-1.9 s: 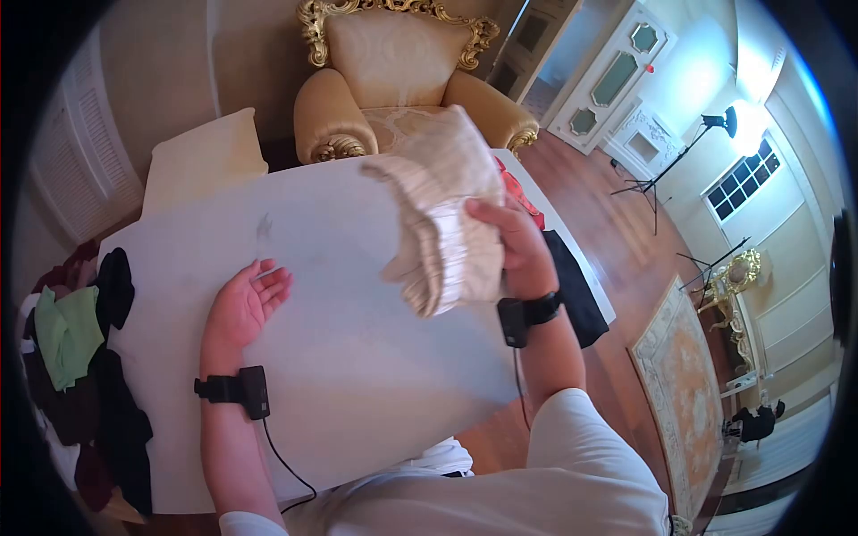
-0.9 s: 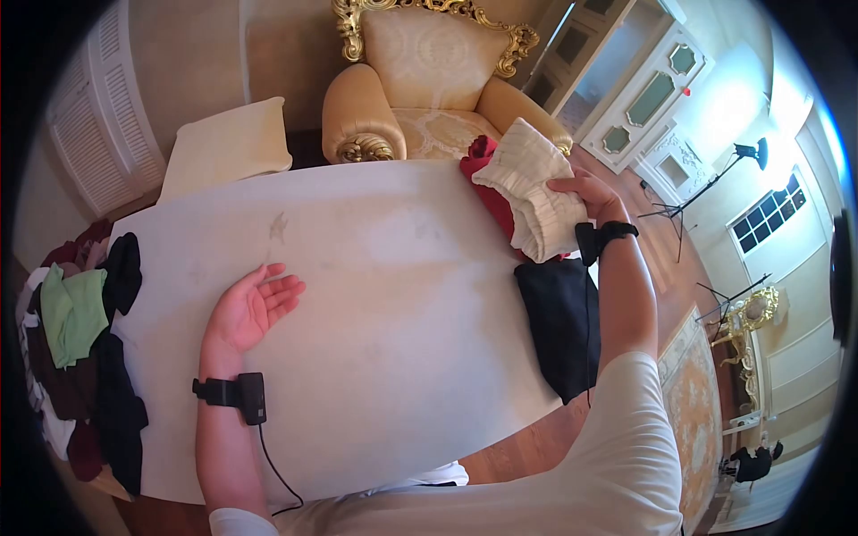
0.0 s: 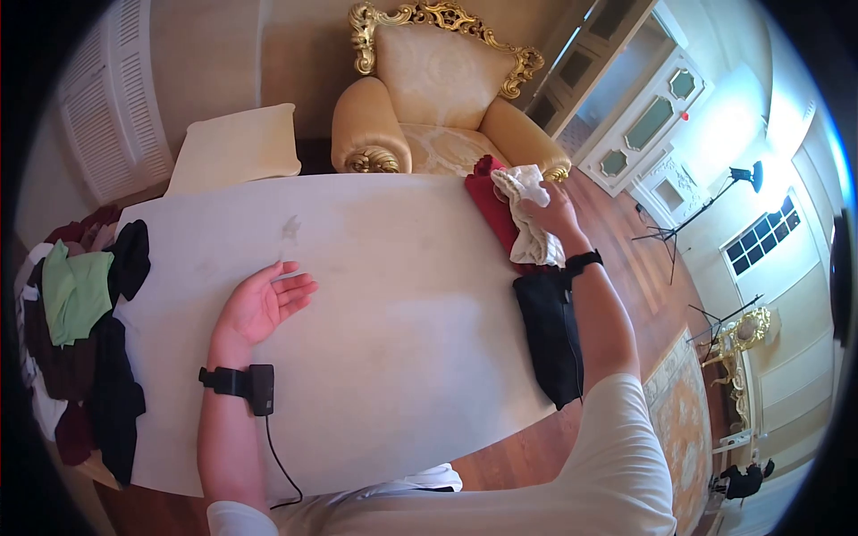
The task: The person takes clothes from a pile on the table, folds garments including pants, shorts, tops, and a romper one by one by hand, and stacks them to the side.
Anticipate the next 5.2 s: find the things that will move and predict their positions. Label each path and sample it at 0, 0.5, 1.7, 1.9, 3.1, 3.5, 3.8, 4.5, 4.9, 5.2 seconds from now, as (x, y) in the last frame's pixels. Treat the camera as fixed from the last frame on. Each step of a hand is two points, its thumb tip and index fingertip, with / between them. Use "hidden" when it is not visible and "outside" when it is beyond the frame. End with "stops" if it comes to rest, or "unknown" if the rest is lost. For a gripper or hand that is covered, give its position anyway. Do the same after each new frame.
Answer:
cream folded shorts: (527, 218) (520, 194) (528, 213) stops
light green sleeveless hoodie: (76, 291) (76, 291) (76, 291) (76, 291) (76, 291) (76, 291) (76, 291) (72, 286) (74, 284) (137, 260)
left hand: (275, 263)/(295, 267) (278, 264)/(296, 268) (279, 262)/(297, 268) (275, 259)/(295, 265) (250, 286)/(245, 280) (112, 314)/(97, 300) (108, 339)/(87, 315) (60, 318)/(36, 298) (36, 282)/(34, 283) (84, 223)/(92, 223)
right hand: (525, 206)/(543, 179) (518, 189)/(522, 182) (452, 242)/(481, 203) (346, 251)/(375, 219) (271, 285)/(273, 259) (270, 288)/(271, 265) (272, 290)/(270, 271) (272, 291)/(269, 276) (271, 292)/(267, 276) (255, 285)/(253, 275)

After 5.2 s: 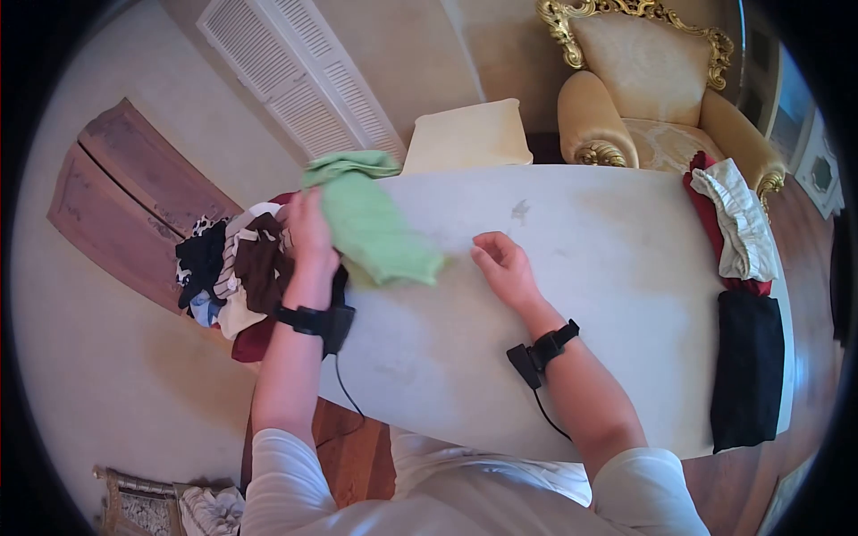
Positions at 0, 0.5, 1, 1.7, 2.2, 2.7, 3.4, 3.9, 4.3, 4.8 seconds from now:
light green sleeveless hoodie: (367, 221) (495, 238) (454, 249) (405, 251) (397, 244) (429, 288) (463, 278) (455, 275) (441, 273) (470, 280)
left hand: (316, 188)/(324, 189) (491, 246)/(483, 226) (401, 209)/(406, 202) (311, 179)/(347, 165) (256, 218)/(280, 198) (315, 242)/(300, 221) (455, 295)/(435, 253) (497, 287)/(497, 264) (502, 291)/(497, 263) (512, 332)/(502, 263)
right hand: (475, 254)/(476, 247) (499, 220)/(469, 222) (482, 244)/(471, 221) (481, 276)/(473, 254) (519, 211)/(521, 197) (553, 193)/(557, 170) (530, 275)/(532, 250) (545, 291)/(553, 273) (538, 295)/(543, 300) (610, 321)/(613, 277)

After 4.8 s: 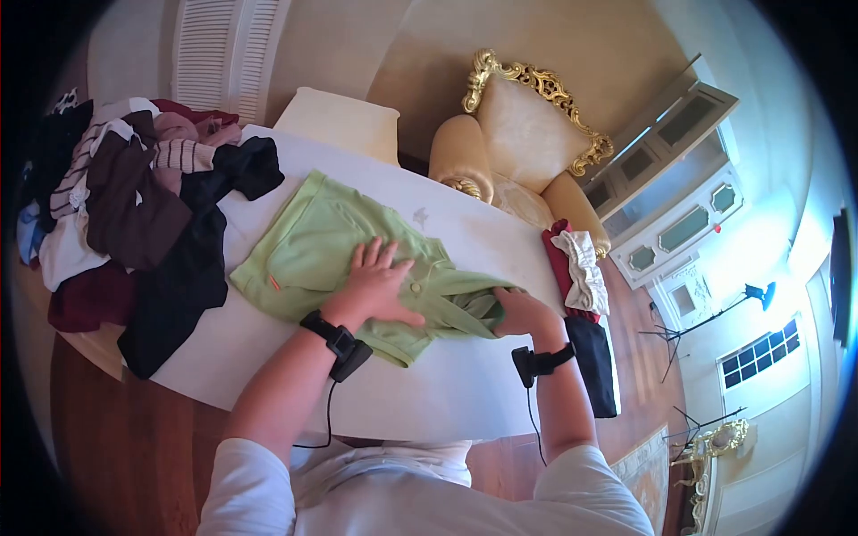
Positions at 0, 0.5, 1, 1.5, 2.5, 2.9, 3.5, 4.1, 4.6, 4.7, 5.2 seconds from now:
light green sleeveless hoodie: (367, 268) (376, 271) (371, 272) (375, 279) (367, 277) (362, 282) (358, 283) (363, 284) (362, 271) stops
left hand: (416, 325)/(407, 259) (414, 323)/(397, 251) (413, 326)/(398, 251) (411, 325)/(391, 249) (411, 278)/(388, 240) (410, 277)/(387, 239) stops
right hand: (497, 324)/(498, 292) (505, 327)/(489, 317) (514, 330)/(526, 321) (538, 351)/(538, 346) (519, 346)/(520, 346) (511, 351)/(510, 348) (510, 346)/(509, 348) (508, 347)/(508, 351) (534, 307)/(523, 285) (519, 324)/(516, 304) (507, 329)/(502, 308)

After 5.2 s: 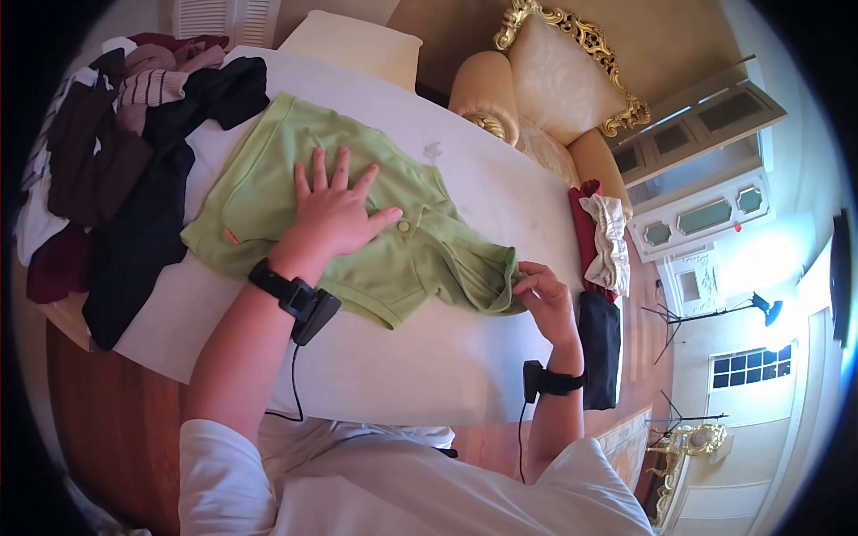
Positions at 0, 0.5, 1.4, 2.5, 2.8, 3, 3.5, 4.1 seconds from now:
light green sleeveless hoodie: (351, 214) (349, 211) (344, 203) (337, 205) (337, 205) (338, 204) (339, 205) (336, 197)
right hand: (518, 297)/(517, 273) (521, 269)/(525, 254) (538, 283)/(539, 254) (555, 255)/(565, 249) (555, 264)/(563, 256) (555, 263)/(561, 253) (554, 269)/(551, 250) (551, 265)/(550, 248)

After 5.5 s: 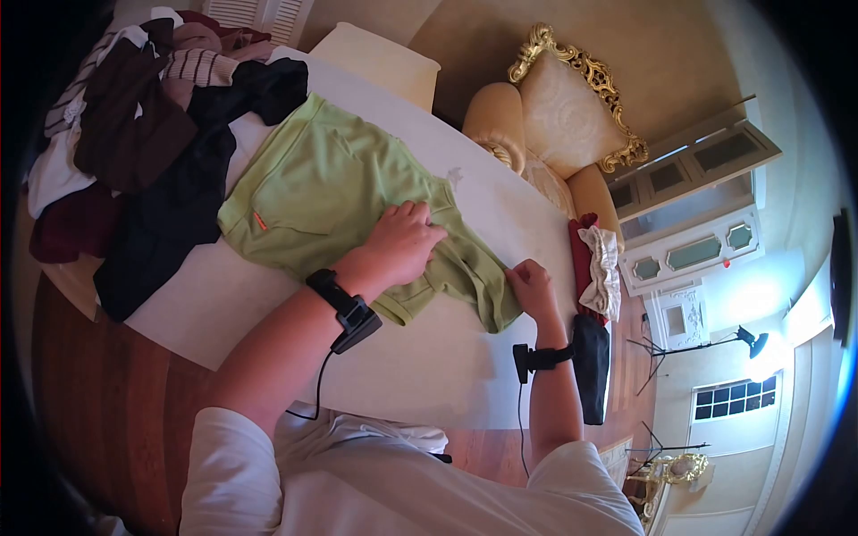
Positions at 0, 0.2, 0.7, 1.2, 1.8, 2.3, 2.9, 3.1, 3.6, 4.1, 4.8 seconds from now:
light green sleeveless hoodie: (362, 208) (360, 208) (358, 209) (359, 208) (358, 208) (357, 208) (356, 207) (356, 206) (372, 220) (406, 237) (388, 235)
left hand: (428, 257)/(439, 237) (428, 257)/(437, 237) (427, 256)/(437, 237) (427, 256)/(437, 237) (427, 256)/(435, 236) (430, 268)/(429, 222) (432, 271)/(427, 217) unknown
right hand: (507, 273)/(515, 276) (516, 269)/(525, 272) (513, 322)/(514, 310) (551, 272)/(549, 267) (519, 265)/(533, 258) (530, 276)/(531, 285) (526, 286)/(527, 287) (519, 284)/(523, 289) (544, 286)/(544, 284) (584, 257)/(586, 249) (514, 203)/(522, 189)

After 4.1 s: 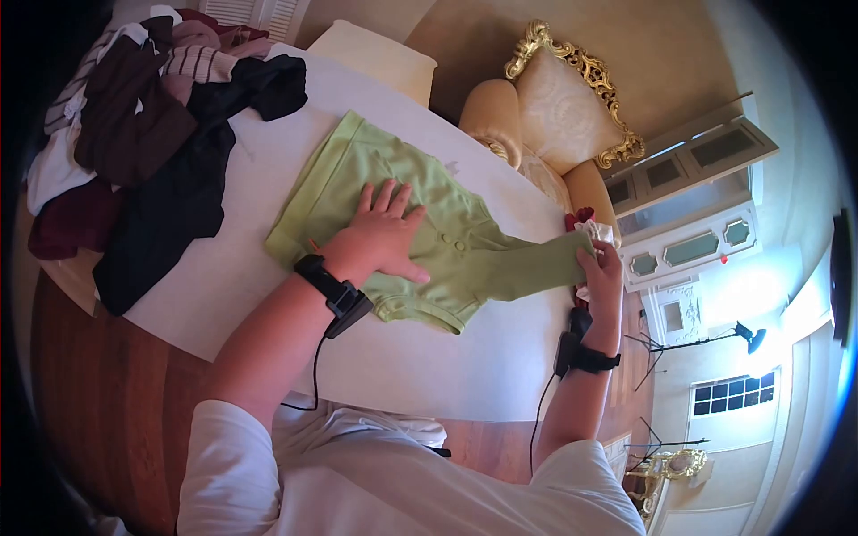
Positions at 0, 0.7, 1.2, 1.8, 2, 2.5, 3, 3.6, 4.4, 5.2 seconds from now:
light green sleeveless hoodie: (405, 230) (387, 228) (392, 227) (431, 233) (435, 230) (418, 227) stops
left hand: (419, 279)/(417, 205) (430, 207)/(422, 189) (435, 229)/(416, 215) (431, 213)/(436, 204) (435, 227)/(441, 218) (407, 202)/(408, 200) (430, 226)/(436, 218) (409, 208)/(406, 203) (418, 202)/(427, 187) (420, 236)/(427, 204)
right hand: (582, 250)/(584, 241) (513, 196)/(521, 182) (492, 226)/(495, 218) (487, 228)/(499, 225) (489, 230)/(501, 230) (476, 238)/(484, 233) (468, 244)/(478, 225) (472, 239)/(479, 221) (473, 239)/(482, 238) (464, 257)/(480, 210)

